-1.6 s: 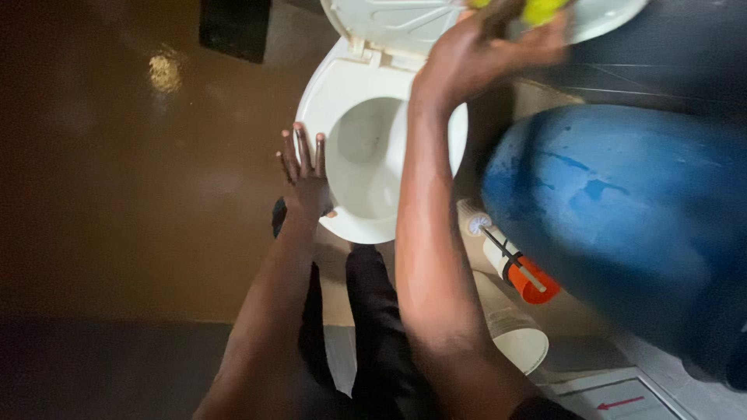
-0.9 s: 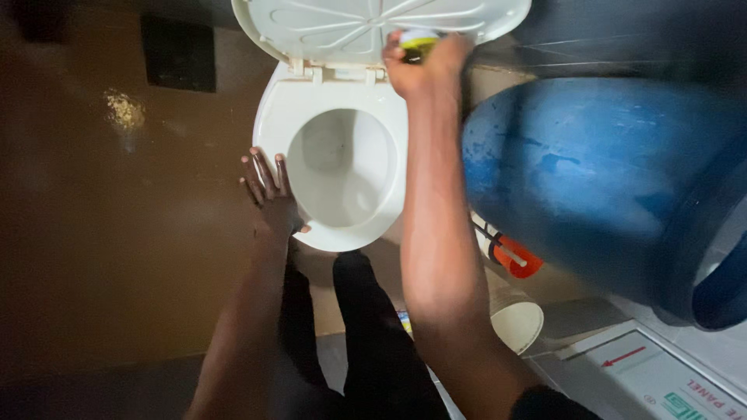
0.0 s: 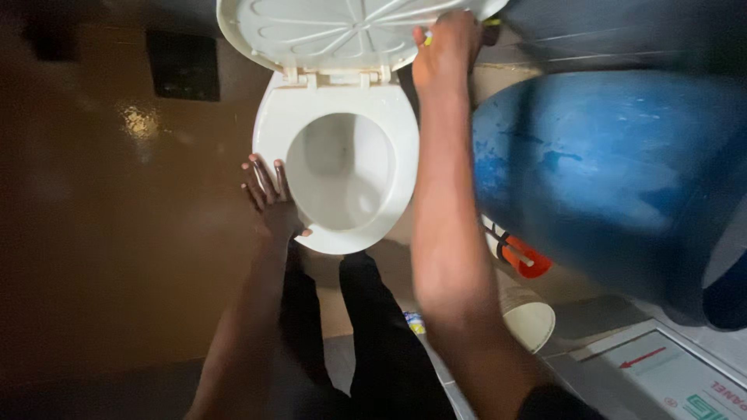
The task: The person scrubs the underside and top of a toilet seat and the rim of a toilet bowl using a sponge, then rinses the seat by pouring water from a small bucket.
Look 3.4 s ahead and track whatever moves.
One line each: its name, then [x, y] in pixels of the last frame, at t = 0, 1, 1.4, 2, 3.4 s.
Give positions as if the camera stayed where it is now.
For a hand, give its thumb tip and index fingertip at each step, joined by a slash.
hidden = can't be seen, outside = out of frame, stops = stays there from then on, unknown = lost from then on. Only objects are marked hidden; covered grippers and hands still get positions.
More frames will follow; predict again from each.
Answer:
yellow-green scrub brush: [462, 29] [442, 31] [391, 55] [336, 44] outside
white toilet lid: [360, 23] [360, 23] [360, 23] [360, 23] outside
left hand: [316, 224]/[273, 164] [325, 204]/[277, 147] [319, 212]/[272, 147] [320, 195]/[276, 148] outside
right hand: [470, 20]/[470, 7] [408, 22]/[421, 11] [358, 54]/[406, 47] [322, 40]/[340, 37] outside

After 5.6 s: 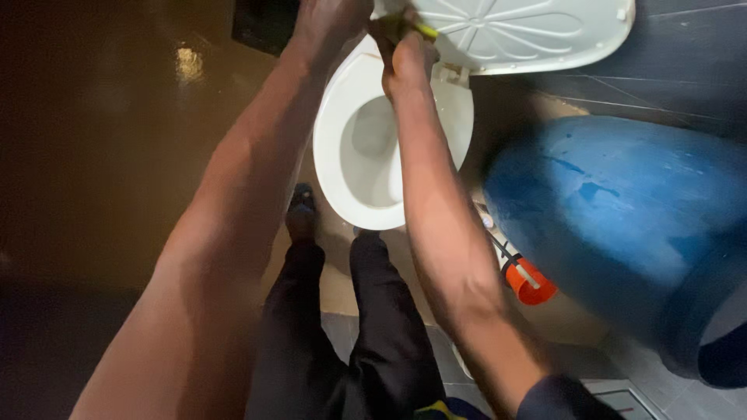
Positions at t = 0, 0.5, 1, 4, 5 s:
yellow-green scrub brush: [413, 26] [436, 6] outside [392, 45] outside
white toilet lid: hidden hidden [512, 17] hidden [509, 34]
right hand: [406, 15]/[400, 11] outside outside [400, 27]/[386, 23] [401, 8]/outside

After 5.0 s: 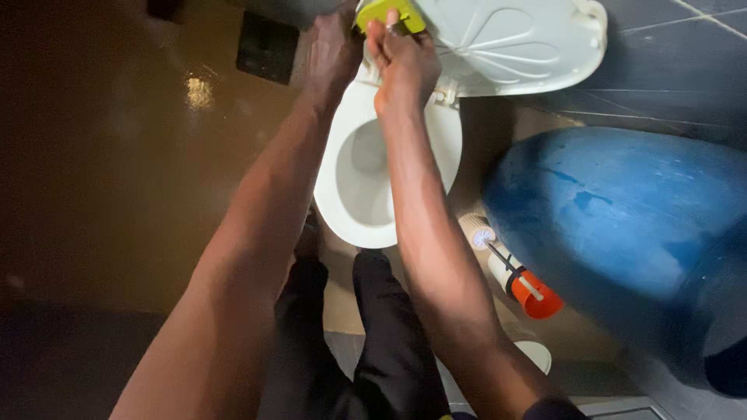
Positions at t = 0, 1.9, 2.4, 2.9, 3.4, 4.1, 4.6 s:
yellow-green scrub brush: [390, 15] [541, 32] [500, 31] [472, 81] [448, 122] [442, 88] [432, 84]
white toilet lid: [484, 44] hidden hidden [421, 67] stops
right hand: [384, 26]/[398, 14] [531, 28]/[563, 31] [498, 17]/[483, 23] unknown

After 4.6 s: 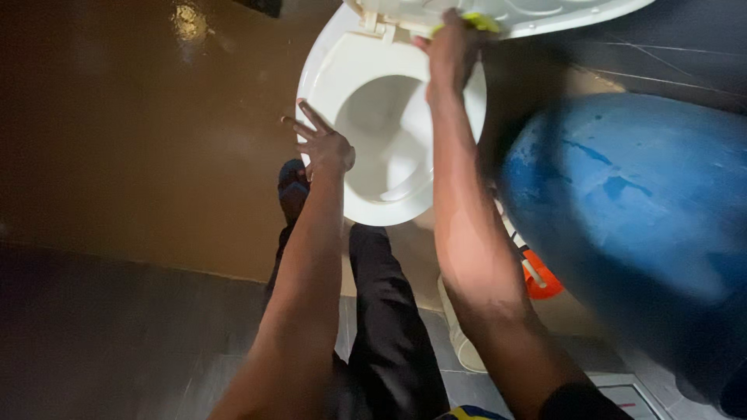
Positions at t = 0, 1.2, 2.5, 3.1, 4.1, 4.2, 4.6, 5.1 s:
yellow-green scrub brush: [472, 23] [429, 16] [370, 7] outside outside outside outside outside
right hand: [444, 24]/[454, 28] [423, 17]/[423, 14] outside outside outside outside outside outside

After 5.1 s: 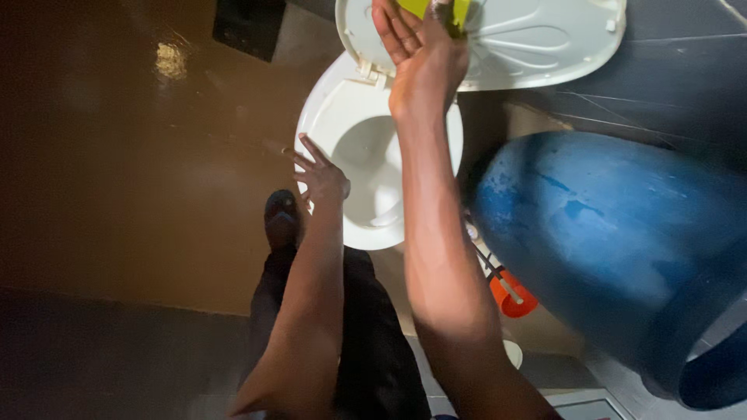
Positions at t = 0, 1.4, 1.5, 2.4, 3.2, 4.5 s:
yellow-green scrub brush: [435, 12] [465, 32] [442, 46] [530, 32] [483, 70] [444, 94]
right hand: [426, 14]/[404, 9] [454, 24]/[447, 26] [445, 29]/[436, 32] [523, 20]/[507, 6] [483, 79]/[464, 75] [448, 86]/[440, 82]

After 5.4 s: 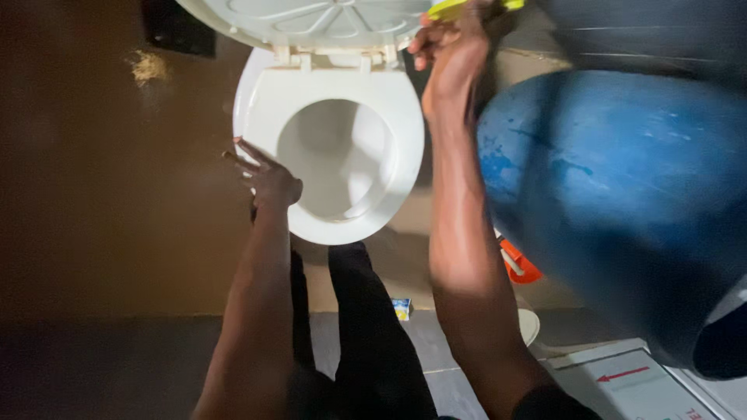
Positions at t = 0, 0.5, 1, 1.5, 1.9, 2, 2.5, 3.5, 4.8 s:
yellow-green scrub brush: [476, 6] [487, 2] outside [503, 8] [478, 34] [433, 45] [394, 24] [424, 6] outside
left hand: [291, 177]/[236, 143] [293, 178]/[234, 148] [302, 176]/[240, 142] [295, 177]/[244, 136] [298, 175]/[243, 143] [298, 176]/[252, 136] [294, 177]/[234, 144] [293, 170]/[236, 136] [299, 167]/[233, 131]
right hand: [472, 7]/[437, 18] outside/[446, 5] outside/[467, 1] outside/[433, 11] [462, 24]/[455, 21] [415, 26]/[413, 20] [379, 14]/[388, 10] [418, 3]/outside outside

